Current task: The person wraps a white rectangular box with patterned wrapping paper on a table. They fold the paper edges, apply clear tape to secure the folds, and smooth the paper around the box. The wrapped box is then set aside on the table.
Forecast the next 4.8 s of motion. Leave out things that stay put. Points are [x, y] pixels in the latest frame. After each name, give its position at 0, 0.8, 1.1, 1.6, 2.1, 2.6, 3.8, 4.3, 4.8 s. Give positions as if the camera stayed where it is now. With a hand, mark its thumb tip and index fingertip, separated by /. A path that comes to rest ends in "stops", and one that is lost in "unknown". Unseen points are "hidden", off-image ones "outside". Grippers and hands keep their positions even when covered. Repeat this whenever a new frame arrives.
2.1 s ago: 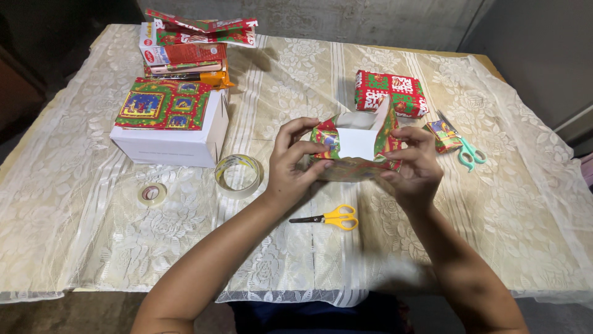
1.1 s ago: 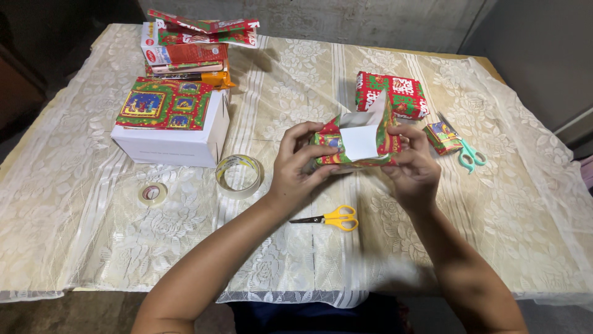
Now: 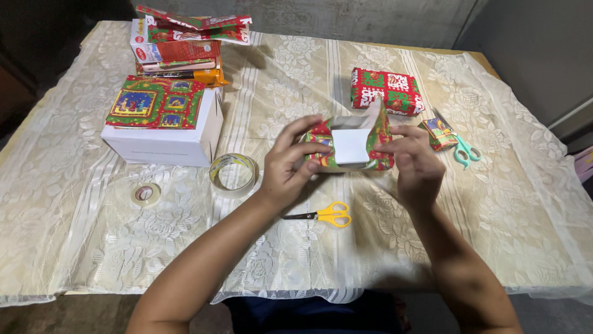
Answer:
box in red and green Christmas wrapping paper: [351, 148] [352, 167] [359, 173] [376, 157] [359, 150] [370, 133] [357, 153] [354, 155] [352, 159]
left hand: [320, 159]/[327, 149] [328, 159]/[334, 141] [330, 158]/[340, 149] [340, 133]/[311, 96] [392, 191]/[330, 122] [346, 147]/[337, 98] [342, 142]/[326, 146] [344, 137]/[338, 102] [347, 138]/[358, 107]
right hand: [399, 153]/[391, 152] [382, 157]/[381, 153] [395, 155]/[394, 151] [423, 132]/[425, 127] [390, 145]/[392, 125] [408, 133]/[439, 105] [390, 138]/[390, 147] [385, 137]/[400, 135] [378, 135]/[393, 111]

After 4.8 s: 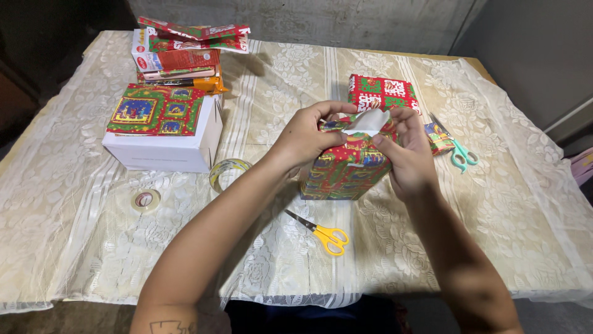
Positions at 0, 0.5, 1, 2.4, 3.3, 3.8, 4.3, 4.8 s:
box in red and green Christmas wrapping paper: [349, 161] [349, 158] [350, 155] [340, 152] [348, 150] stops
left hand: [344, 140]/[355, 110] [348, 141]/[364, 140] [337, 132]/[363, 134] [329, 126]/[357, 134] [323, 147]/[314, 136] [326, 151]/[318, 147] [329, 141]/[320, 141] [329, 138]/[330, 127]
right hand: [375, 137]/[389, 114] [373, 133]/[388, 108] [406, 149]/[396, 143] [328, 162]/[322, 141] [376, 143]/[402, 126] [394, 138]/[396, 140] [393, 133]/[392, 123] [388, 134]/[400, 129]

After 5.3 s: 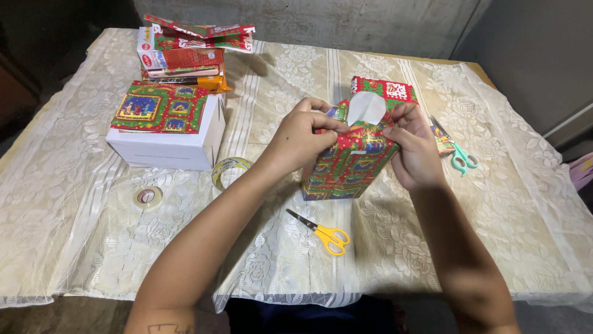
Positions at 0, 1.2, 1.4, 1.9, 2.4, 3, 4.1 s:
box in red and green Christmas wrapping paper: [351, 154] [346, 151] [347, 151] [347, 152] [347, 153] [348, 152] [339, 149]
left hand: [334, 137]/[344, 126] [331, 134]/[325, 118] [333, 136]/[320, 121] [333, 131]/[330, 114] [336, 138]/[335, 109] [338, 137]/[340, 113] [334, 137]/[361, 101]
right hand: [386, 131]/[397, 115] [374, 126]/[385, 99] [375, 125]/[386, 101] [376, 120]/[384, 96] [375, 124]/[384, 101] [376, 123]/[387, 99] [361, 151]/[352, 128]

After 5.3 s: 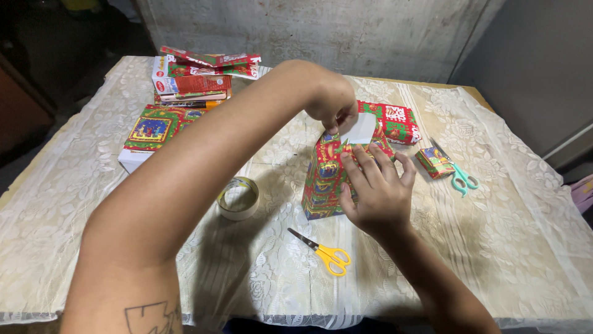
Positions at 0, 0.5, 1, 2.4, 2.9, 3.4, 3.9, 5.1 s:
box in red and green Christmas wrapping paper: [340, 171] [339, 174] [341, 174] [342, 173] [345, 173] [342, 176] [344, 176] [354, 177]
left hand: [327, 137]/[333, 133] [313, 146]/[328, 139] [343, 144]/[346, 130] [328, 138]/[334, 105] [337, 154]/[336, 147] [333, 152]/[340, 143] [336, 155]/[342, 149] [344, 165]/[356, 155]
right hand: [347, 184]/[346, 156] [348, 183]/[347, 156] [350, 183]/[347, 156] [353, 183]/[348, 152] [355, 184]/[350, 151] [354, 183]/[346, 147] [359, 177]/[358, 147] [388, 144]/[385, 129]

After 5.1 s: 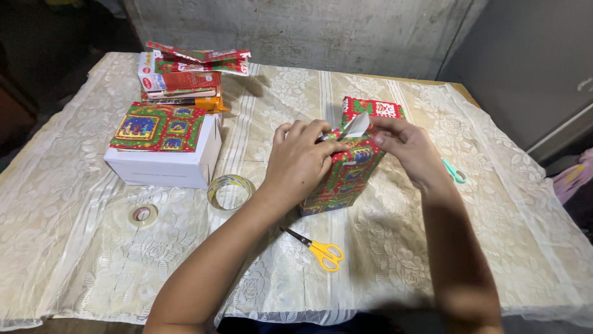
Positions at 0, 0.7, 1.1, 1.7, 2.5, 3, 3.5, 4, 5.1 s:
left hand: [333, 158]/[345, 148] [333, 159]/[342, 149] [331, 158]/[339, 150] [330, 155]/[345, 144] [329, 152]/[344, 130] [324, 150]/[343, 129] [324, 143]/[335, 137] [320, 145]/[335, 135] [318, 147]/[320, 144]
right hand: [376, 137]/[372, 123] [369, 132]/[373, 131] [370, 136]/[369, 128] [373, 141]/[368, 133] [376, 144]/[371, 131] [378, 153]/[374, 133] [381, 156]/[375, 141] [382, 157]/[375, 144] [383, 158]/[377, 150]

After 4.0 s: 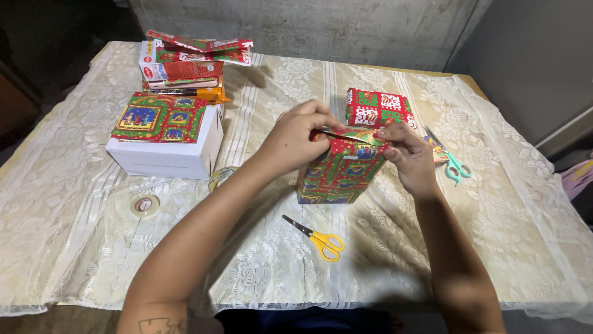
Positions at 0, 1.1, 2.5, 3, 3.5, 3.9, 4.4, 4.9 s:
left hand: [323, 139]/[338, 129] [321, 141]/[323, 138] [347, 165]/[349, 139] [338, 159]/[352, 148] [324, 165]/[342, 142] [337, 144]/[352, 142] [333, 148]/[369, 146] [336, 146]/[370, 146]
right hand: [386, 152]/[379, 139] [387, 154]/[382, 145] [371, 161]/[383, 144] [372, 156]/[380, 148] [374, 156]/[383, 152] [373, 157]/[382, 152] [372, 158]/[382, 151] [372, 152]/[380, 150]

